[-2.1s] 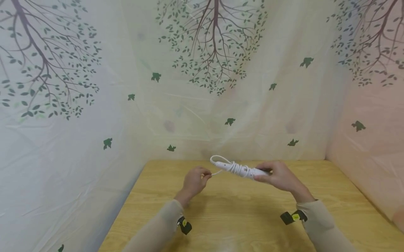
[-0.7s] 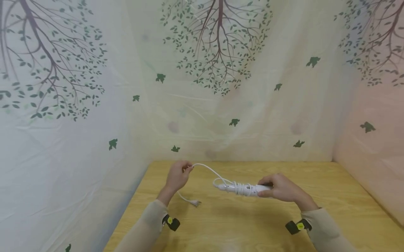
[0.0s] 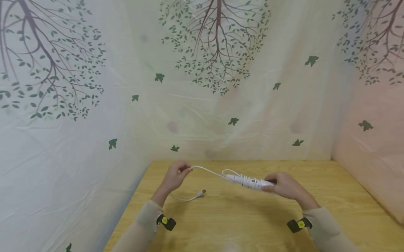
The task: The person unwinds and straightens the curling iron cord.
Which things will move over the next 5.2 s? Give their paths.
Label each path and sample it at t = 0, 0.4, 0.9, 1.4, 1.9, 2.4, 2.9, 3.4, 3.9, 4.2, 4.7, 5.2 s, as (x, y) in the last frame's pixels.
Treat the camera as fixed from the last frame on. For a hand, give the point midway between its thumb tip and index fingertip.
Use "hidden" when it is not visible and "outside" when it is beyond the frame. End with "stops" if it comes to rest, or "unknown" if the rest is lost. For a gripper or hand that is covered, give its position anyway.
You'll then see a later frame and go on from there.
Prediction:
white curling iron with cord: (258, 184) (260, 177) (260, 172) (257, 173) (253, 179) (250, 189) (250, 197) (251, 204) (257, 202) (260, 201) (262, 190) (266, 180)
left hand: (192, 170) (195, 180) (197, 190) (195, 193) (193, 190) (190, 184) (190, 175) (186, 168) (185, 168) (184, 168) (184, 172) (185, 186)
right hand: (262, 186) (265, 179) (266, 173) (261, 174) (258, 180) (255, 189) (255, 197) (256, 202) (262, 202) (264, 202) (268, 192) (272, 184)

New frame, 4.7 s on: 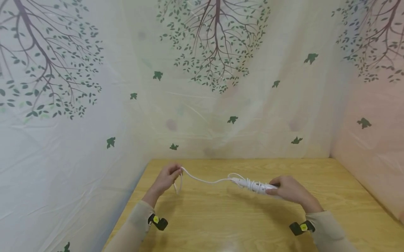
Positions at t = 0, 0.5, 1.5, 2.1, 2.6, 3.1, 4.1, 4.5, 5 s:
white curling iron with cord: (261, 188) (265, 178) (267, 169) (265, 171) (258, 185) (257, 205) (267, 205) (270, 191) (270, 176)
left hand: (183, 171) (184, 184) (188, 195) (189, 191) (186, 184) (180, 173) (168, 166) (166, 166) (173, 178)
right hand: (267, 190) (271, 181) (272, 170) (271, 171) (264, 185) (262, 203) (273, 205) (276, 194) (276, 178)

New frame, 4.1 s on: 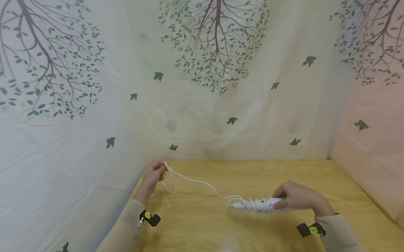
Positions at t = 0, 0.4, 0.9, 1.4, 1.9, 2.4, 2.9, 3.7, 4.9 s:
white curling iron with cord: (266, 205) (269, 192) (269, 177) (267, 176) (263, 179) (260, 176) (255, 175) (252, 176) (254, 179)
left hand: (168, 166) (166, 167) (172, 178) (188, 195) (196, 206) (203, 195) (220, 179) (229, 173) (218, 171)
right hand: (272, 206) (275, 195) (275, 179) (272, 177) (268, 180) (265, 178) (259, 176) (256, 178) (258, 180)

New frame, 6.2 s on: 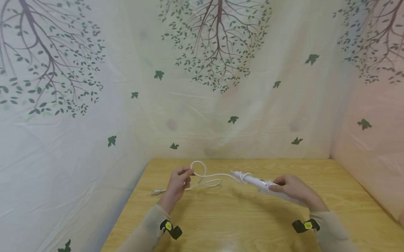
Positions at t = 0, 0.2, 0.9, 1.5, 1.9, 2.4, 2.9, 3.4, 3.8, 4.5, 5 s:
white curling iron with cord: (264, 185) (266, 184) (267, 176) (262, 178) (259, 176) (258, 178) (257, 178) (257, 179) (257, 181) (256, 190) (260, 201)
left hand: (194, 170) (194, 174) (200, 183) (208, 194) (217, 182) (235, 182) (239, 187) (234, 185) (229, 181) (220, 170) (215, 164)
right hand: (269, 187) (272, 185) (273, 177) (267, 178) (265, 178) (264, 178) (263, 178) (263, 178) (263, 181) (263, 190) (266, 199)

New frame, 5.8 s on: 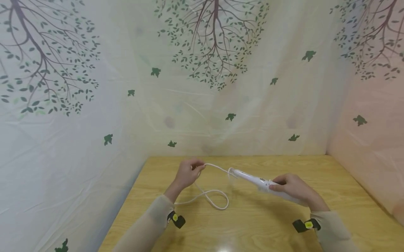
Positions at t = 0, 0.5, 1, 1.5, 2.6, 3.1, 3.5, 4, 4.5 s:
white curling iron with cord: (264, 185) (266, 175) (264, 172) (262, 178) (264, 211) (267, 187) (274, 180) (290, 174) (316, 172)
left hand: (206, 166) (204, 177) (208, 186) (212, 185) (198, 161) (196, 165) (199, 172) (200, 178) (198, 181)
right hand: (270, 186) (272, 176) (270, 172) (268, 178) (271, 209) (273, 189) (281, 182) (297, 177) (322, 177)

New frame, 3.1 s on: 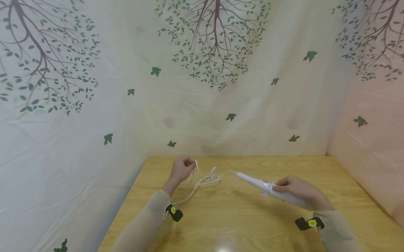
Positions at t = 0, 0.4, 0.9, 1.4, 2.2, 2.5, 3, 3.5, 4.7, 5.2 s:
white curling iron with cord: (267, 188) (274, 181) (290, 174) (317, 172) (313, 184) stops
left hand: (196, 165) (199, 172) (200, 178) (198, 181) (213, 195) (214, 199) (209, 191) (192, 188) (182, 210) (177, 204)
right hand: (273, 189) (281, 183) (297, 178) (322, 178) (320, 190) stops

